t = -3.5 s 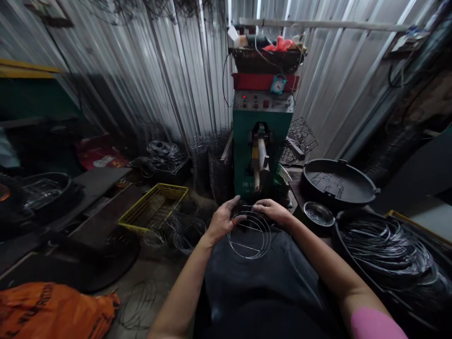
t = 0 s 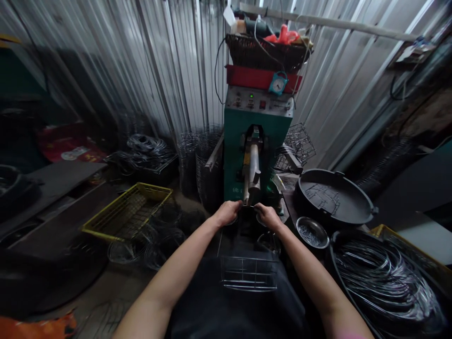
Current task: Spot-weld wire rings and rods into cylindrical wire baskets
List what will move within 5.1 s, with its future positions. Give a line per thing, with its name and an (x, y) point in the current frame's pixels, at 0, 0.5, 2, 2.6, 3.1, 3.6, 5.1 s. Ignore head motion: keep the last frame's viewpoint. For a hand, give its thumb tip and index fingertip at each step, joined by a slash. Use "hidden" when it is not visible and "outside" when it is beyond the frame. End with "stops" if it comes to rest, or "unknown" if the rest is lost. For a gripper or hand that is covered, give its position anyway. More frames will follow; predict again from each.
round wire basket with arched handle: (249, 263) (249, 264) (244, 261) (239, 262) (234, 276) (227, 273) (230, 260)
left hand: (236, 211)/(242, 211) (238, 210)/(242, 211) (219, 269)/(228, 273) (215, 274)/(215, 272) (211, 290)/(211, 283) (213, 284)/(213, 272) (226, 263)/(223, 258)
right hand: (255, 210)/(252, 210) (255, 209)/(253, 211) (260, 211)/(261, 219) (260, 214)/(256, 219) (262, 229)/(257, 228) unknown

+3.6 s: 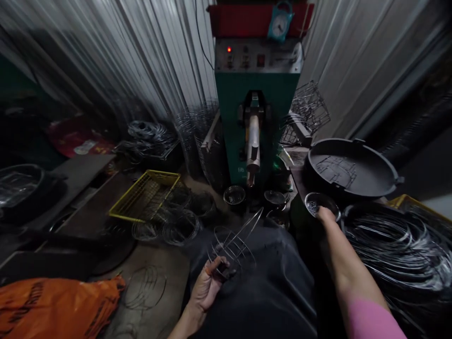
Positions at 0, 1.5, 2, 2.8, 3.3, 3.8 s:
round wire basket with arched handle: (232, 250) (233, 239) (233, 236) (236, 212) (234, 211) (234, 208)
short wire pin: hidden (255, 212) (254, 211) (255, 191) (253, 188) hidden
left hand: (220, 259)/(220, 249) (229, 242)/(227, 237) (228, 239)/(226, 234) (233, 213)/(231, 211) (235, 207)/(232, 206) (232, 207)/(230, 207)

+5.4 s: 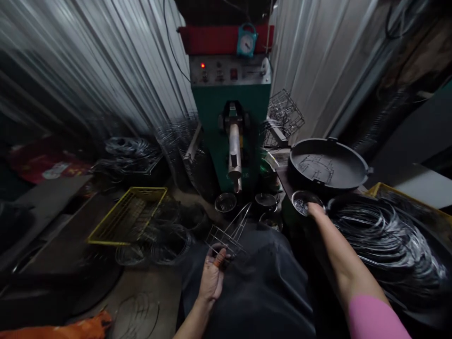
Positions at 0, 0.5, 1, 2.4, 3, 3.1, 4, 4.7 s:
round wire basket with arched handle: (227, 240) (227, 247) (226, 249) (227, 231) (226, 217) (226, 217) (221, 214) (219, 214)
short wire pin: hidden hidden hidden (239, 205) (239, 193) (239, 193) hidden hidden
left hand: (224, 251)/(221, 245) (219, 260)/(219, 249) (219, 256)/(217, 251) (221, 232)/(219, 230) (222, 215)/(220, 216) (223, 213)/(220, 215) (221, 213)/(217, 213) (218, 210)/(216, 212)

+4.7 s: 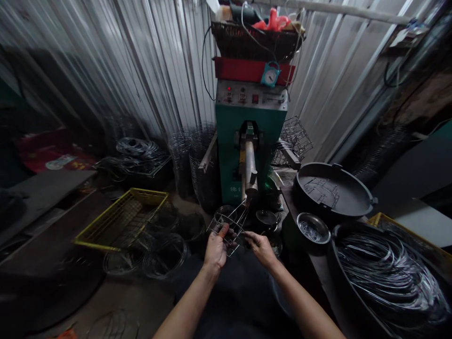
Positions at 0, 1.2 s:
round wire basket with arched handle: (228, 229) (152, 268)
left hand: (229, 224)/(226, 226) (138, 268)/(141, 270)

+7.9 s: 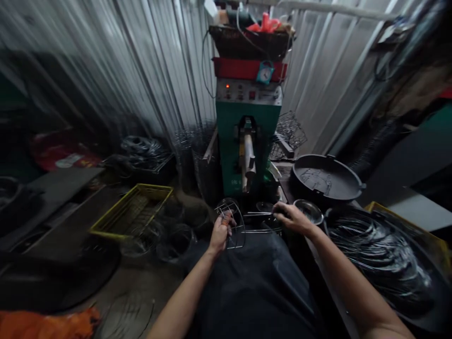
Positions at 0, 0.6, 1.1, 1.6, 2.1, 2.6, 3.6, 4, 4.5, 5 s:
round wire basket: (230, 224) (240, 236) (238, 239) (234, 236) (226, 223) (235, 215) (237, 203) stops
U-shaped wire handle: (260, 221) (252, 225) (250, 228) (248, 229) (264, 216) (253, 212) (256, 201) stops
left hand: (231, 212)/(233, 212) (236, 218)/(239, 219) (243, 227)/(239, 222) (238, 227)/(233, 222) (232, 224)/(228, 217) (244, 214)/(240, 210) (244, 203)/(241, 199) stops
right hand: (275, 214)/(274, 214) (256, 226)/(260, 225) (252, 227)/(257, 227) (253, 226)/(253, 226) (275, 203)/(273, 203) (259, 206)/(258, 207) (260, 193)/(259, 195) stops

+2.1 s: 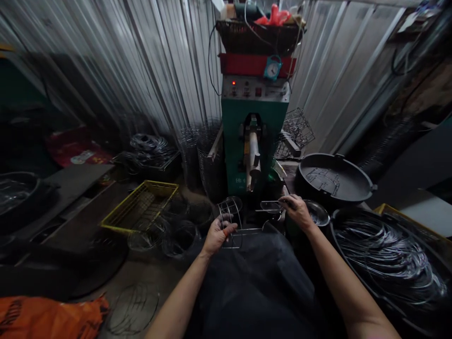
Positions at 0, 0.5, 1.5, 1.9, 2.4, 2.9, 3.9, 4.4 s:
round wire basket: (230, 222) (239, 214) (241, 202) (240, 204) (242, 205) (242, 205) (242, 201) (242, 201)
U-shaped wire handle: (268, 217) (257, 212) (261, 200) (259, 201) (260, 203) (260, 202) (261, 198) (261, 198)
left hand: (236, 224)/(232, 217) (248, 214)/(244, 210) (248, 203)/(245, 199) (248, 203)/(244, 199) (246, 205)/(243, 200) (248, 204)/(244, 200) (249, 199)/(245, 196) (249, 199)/(245, 196)
right hand: (280, 203)/(278, 203) (263, 206)/(262, 207) (264, 193)/(263, 195) (264, 193)/(263, 194) (262, 194)/(261, 195) (263, 193)/(263, 195) stops

